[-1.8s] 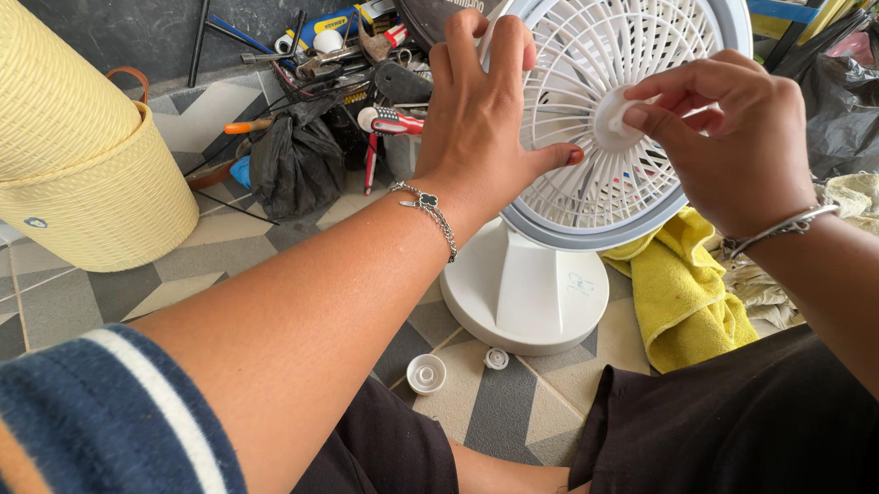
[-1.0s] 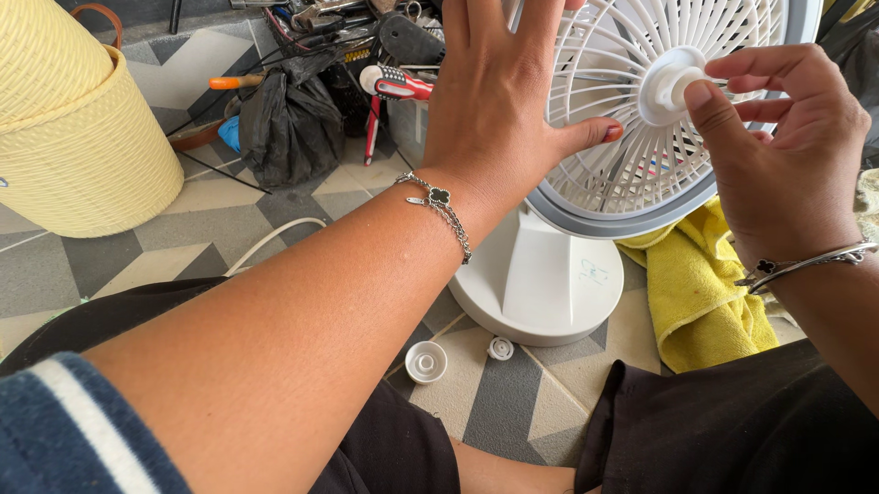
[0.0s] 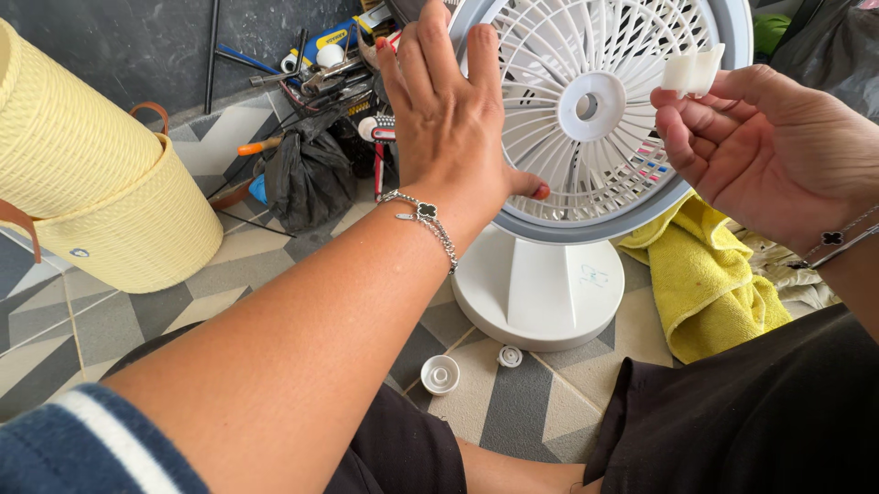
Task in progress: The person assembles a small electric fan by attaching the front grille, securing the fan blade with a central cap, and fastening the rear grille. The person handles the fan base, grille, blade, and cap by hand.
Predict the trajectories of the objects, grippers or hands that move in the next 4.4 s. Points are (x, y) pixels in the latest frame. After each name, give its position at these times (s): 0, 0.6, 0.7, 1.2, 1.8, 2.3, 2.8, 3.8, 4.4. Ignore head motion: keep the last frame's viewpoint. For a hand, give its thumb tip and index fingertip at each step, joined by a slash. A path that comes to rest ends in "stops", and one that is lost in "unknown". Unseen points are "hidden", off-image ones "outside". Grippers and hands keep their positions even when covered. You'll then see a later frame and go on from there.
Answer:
white desk fan: (566, 189) (584, 187) stops
round white fan grille: (592, 106) (618, 93) stops
white flanged plastic hub: (694, 71) (642, 105) (642, 79) (591, 118) (596, 122) (590, 118) (561, 180) (565, 130) (597, 119)
small white plastic ring: hidden (588, 131) (572, 115) (567, 99) (586, 98) (575, 91) (548, 192) (506, 347) (506, 347)
small white ribbed cap: (510, 357) (510, 357) (510, 357) (510, 357) (510, 357) (510, 357) (510, 357) (502, 114) (577, 119)
left hand: (532, 184)/(478, 23) (604, 163)/(585, 105) (589, 148)/(565, 87) (565, 123)/(545, 97) (584, 131)/(566, 98) (575, 115)/(551, 83) (462, 336)/(469, 321) (510, 109)/(484, 89) (601, 126)/(576, 91)
right hand: (713, 78)/(692, 87) (679, 90)/(635, 101) (681, 74)/(646, 90) (635, 99)/(596, 112) (625, 119)/(601, 126) (619, 123)/(596, 129) (590, 178)/(588, 179) (607, 131)/(577, 133) (623, 125)/(595, 127)

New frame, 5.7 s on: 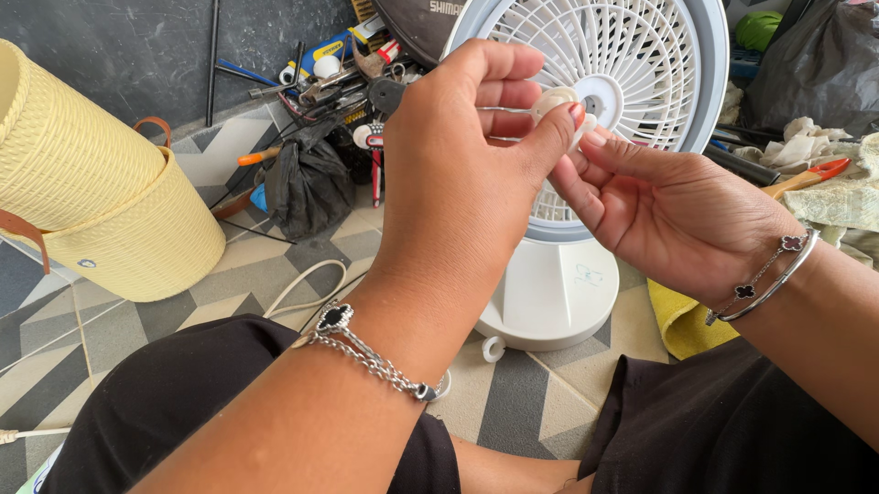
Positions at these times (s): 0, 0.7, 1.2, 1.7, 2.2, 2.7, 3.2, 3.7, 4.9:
white flanged plastic hub: (577, 121) (573, 119) (564, 128) (566, 128) (579, 118) (572, 123) (573, 128) (580, 139) (583, 131)
small white ribbed cap: (554, 107) (556, 114) (559, 91) (560, 108) (567, 107) (547, 121) (558, 128) (568, 136) hidden
left hand: (580, 107)/(540, 65) (570, 129)/(547, 86) (553, 99)/(558, 68) (556, 125)/(557, 104) (576, 133)/(560, 120) (558, 142)/(549, 94) (577, 144)/(571, 98) (593, 156)/(587, 105) (505, 185)/(498, 175)
right hand: (594, 129)/(566, 123) (591, 130)/(567, 126) (590, 131)/(569, 128) (594, 129)/(575, 127) (598, 133)/(573, 132) (594, 129)/(573, 131) (592, 142)/(569, 150) (590, 152)/(558, 143) (600, 147)/(564, 144)

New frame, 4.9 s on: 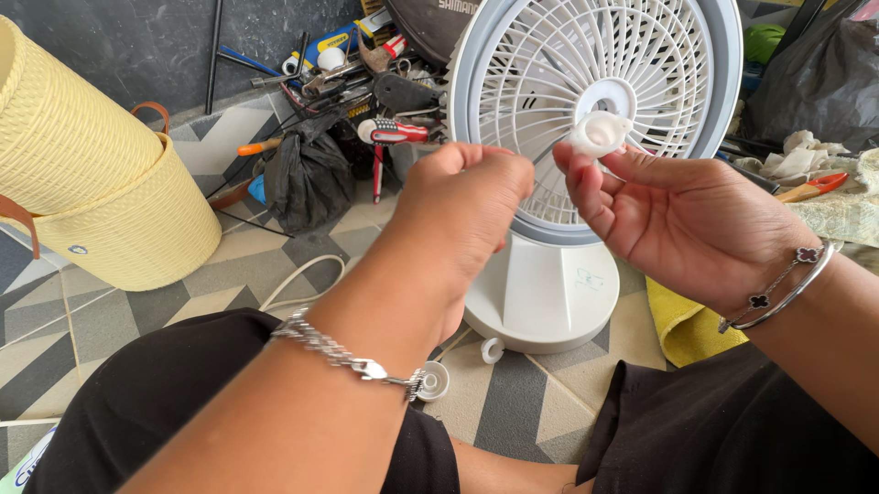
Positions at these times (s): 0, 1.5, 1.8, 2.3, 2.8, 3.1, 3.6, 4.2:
white desk fan: (563, 192) (563, 192) (563, 192) (574, 188) (584, 185) (572, 185) (589, 177) (588, 182)
round white fan grille: (603, 106) (287, 194) (310, 272) (337, 276) stops
white flanged plastic hub: (599, 133) (604, 144) (622, 132) (622, 130) (622, 131) (613, 135) (598, 121) (603, 111)
left hand: (520, 183)/(511, 174) (371, 230)/(263, 180) (376, 308)/(301, 268) (546, 228)/(547, 218) (538, 240)/(541, 232) (552, 239)/(527, 234) (560, 229)/(561, 236) (550, 242)/(556, 245)
right hand: (616, 149)/(579, 145) (631, 134)/(617, 123) (650, 130)/(640, 122) (646, 128)/(637, 122) (647, 126)/(643, 122) (636, 129)/(630, 128) (624, 121)/(617, 113) (621, 106)/(620, 111)

